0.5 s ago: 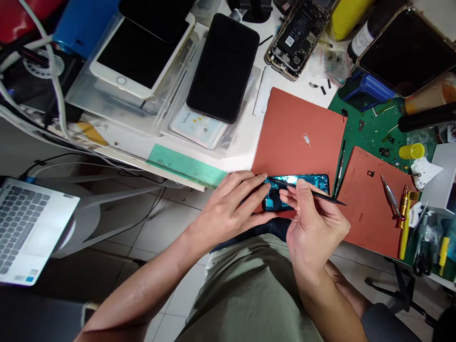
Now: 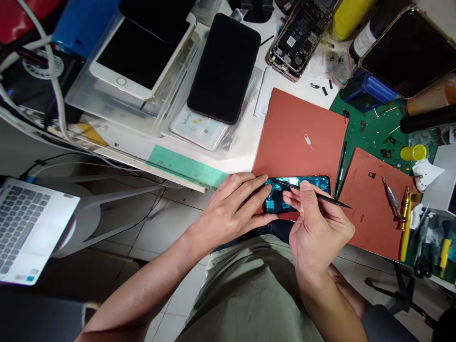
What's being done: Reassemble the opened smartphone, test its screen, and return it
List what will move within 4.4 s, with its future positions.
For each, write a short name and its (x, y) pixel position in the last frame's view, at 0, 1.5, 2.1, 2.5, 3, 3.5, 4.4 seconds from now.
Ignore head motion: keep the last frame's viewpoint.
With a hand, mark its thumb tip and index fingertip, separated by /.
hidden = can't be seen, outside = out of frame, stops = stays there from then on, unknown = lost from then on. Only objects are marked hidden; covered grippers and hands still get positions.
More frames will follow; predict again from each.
thin black spudger: (313, 194) (304, 175) (300, 171) (299, 174) (307, 184) (295, 189) (300, 173)
left hand: (275, 218)/(273, 189) (270, 215)/(265, 198) (270, 214)/(266, 191) stops
right hand: (305, 182)/(304, 186) (294, 169)/(290, 175) (283, 172)/(283, 181) (281, 178)/(280, 188) (291, 186)/(287, 193) (284, 188)/(284, 194) (285, 171)/(283, 177)

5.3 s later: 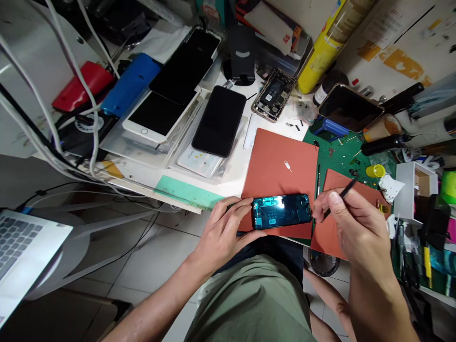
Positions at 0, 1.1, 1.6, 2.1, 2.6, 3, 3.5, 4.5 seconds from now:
opened smartphone with blue film: (281, 211) (287, 192) (291, 200) (293, 196) (284, 214) (285, 210) stops
thin black spudger: (340, 197) hidden (386, 213) (402, 250) (341, 244) (325, 246) (320, 235) (319, 225)
left hand: (261, 230)/(255, 205) (276, 234)/(274, 206) (309, 219)/(293, 185) (296, 205)/(291, 180) (280, 228)/(288, 205) (273, 219)/(286, 202) stops
right hand: (329, 194)/(318, 204) (281, 201)/(299, 171) (374, 208)/(356, 221) (393, 246)/(376, 240) (324, 237)/(332, 231) (312, 234)/(317, 225) (309, 229)/(317, 214) (309, 223)/(319, 206)

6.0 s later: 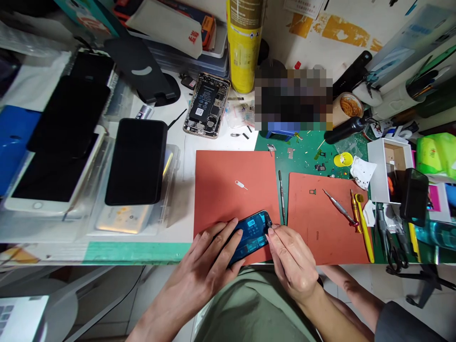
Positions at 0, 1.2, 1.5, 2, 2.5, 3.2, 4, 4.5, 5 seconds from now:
opened smartphone with blue film: (243, 237) (239, 239) stops
thin black spudger: (277, 250) (301, 223) (299, 219) (292, 216) (285, 217) (269, 224) (258, 227) (249, 232) (236, 237)
left hand: (238, 255)/(242, 233) (227, 258)/(229, 230) (218, 262)/(210, 235) (219, 261)/(209, 232) (220, 262)/(209, 233) (218, 265)/(211, 247) (219, 267)/(210, 244) (221, 269)/(207, 249) (220, 270)/(206, 255)
right hand: (275, 247)/(270, 234) (293, 221)/(287, 222) (290, 216)/(284, 219) (282, 215)/(277, 218) (275, 216)/(269, 219) (260, 222)/(255, 225) (249, 228)/(244, 231) (238, 230)/(235, 234) (221, 237)/(220, 241)

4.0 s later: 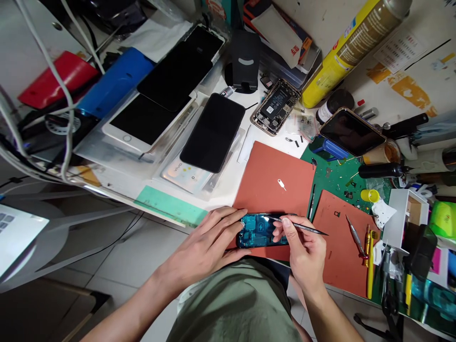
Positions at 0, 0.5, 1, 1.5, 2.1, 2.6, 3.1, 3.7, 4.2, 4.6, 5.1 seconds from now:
thin black spudger: (295, 225) (288, 226) (279, 227) (287, 228) (314, 230) (290, 226) (328, 230) (297, 227) (284, 225) (284, 225) (278, 224)
left hand: (245, 248)/(247, 224) (247, 251)/(244, 228) (245, 251)/(240, 233) (247, 252)/(240, 232) (244, 248)/(243, 230) (244, 246)/(243, 230) (242, 246)/(242, 229) (244, 250)/(240, 231) (247, 253)/(241, 228) stops
right hand: (286, 223)/(279, 224) (279, 221)/(272, 224) (266, 222)/(259, 225) (277, 222)/(270, 224) (303, 224)/(297, 221) (282, 221)/(272, 223) (315, 223)/(309, 224) (285, 222)/(279, 224) (271, 221)/(266, 223) (272, 221)/(267, 222) (265, 220)/(259, 221)

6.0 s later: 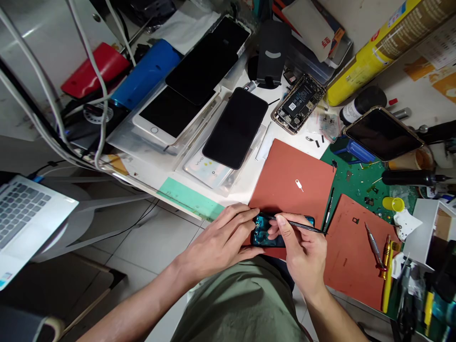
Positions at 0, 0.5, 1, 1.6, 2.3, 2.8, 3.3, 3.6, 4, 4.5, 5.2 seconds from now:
thin black spudger: (293, 223) (294, 223) (320, 231) (390, 282) (393, 305) (345, 268) (318, 253) (316, 245) (313, 241) (303, 243) (304, 242)
left hand: (261, 252)/(258, 225) (261, 252)/(259, 226) (261, 250)/(258, 229) (288, 240)/(308, 224) (287, 249)/(290, 264) (288, 271)/(278, 234) (272, 254)/(283, 233) (272, 253)/(283, 232) (272, 255)/(285, 231) (269, 255)/(282, 231) (269, 257)/(279, 234)
right hand: (280, 219)/(273, 220) (282, 219)/(275, 220) (305, 223)/(298, 223) (380, 272)/(370, 265) (392, 300)/(371, 282) (330, 259)/(332, 257) (306, 240)/(314, 230) (305, 238)/(312, 226) (303, 240)/(311, 223) (295, 241)/(304, 224) (297, 240)/(305, 221)

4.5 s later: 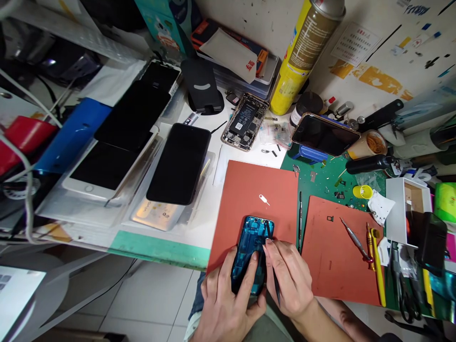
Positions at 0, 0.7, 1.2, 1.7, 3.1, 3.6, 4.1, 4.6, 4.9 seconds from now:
opened smartphone with blue film: (252, 256) (252, 256) (252, 256) (252, 256) (246, 248) stops
thin black spudger: (274, 264) (271, 264) (273, 264) (276, 264) (305, 223) (299, 223) (293, 224) (292, 227) (298, 232)
left hand: (252, 281)/(256, 254) (253, 283)/(254, 257) (255, 282)/(254, 257) (254, 281)/(254, 257) (236, 272)/(247, 251) stops
right hand: (270, 262)/(267, 245) (269, 262)/(266, 243) (268, 260)/(266, 243) (271, 261)/(268, 244) (287, 226)/(282, 227) (283, 225)/(278, 226) (279, 225)/(274, 224) (278, 226)/(274, 226) (282, 230)/(278, 229)

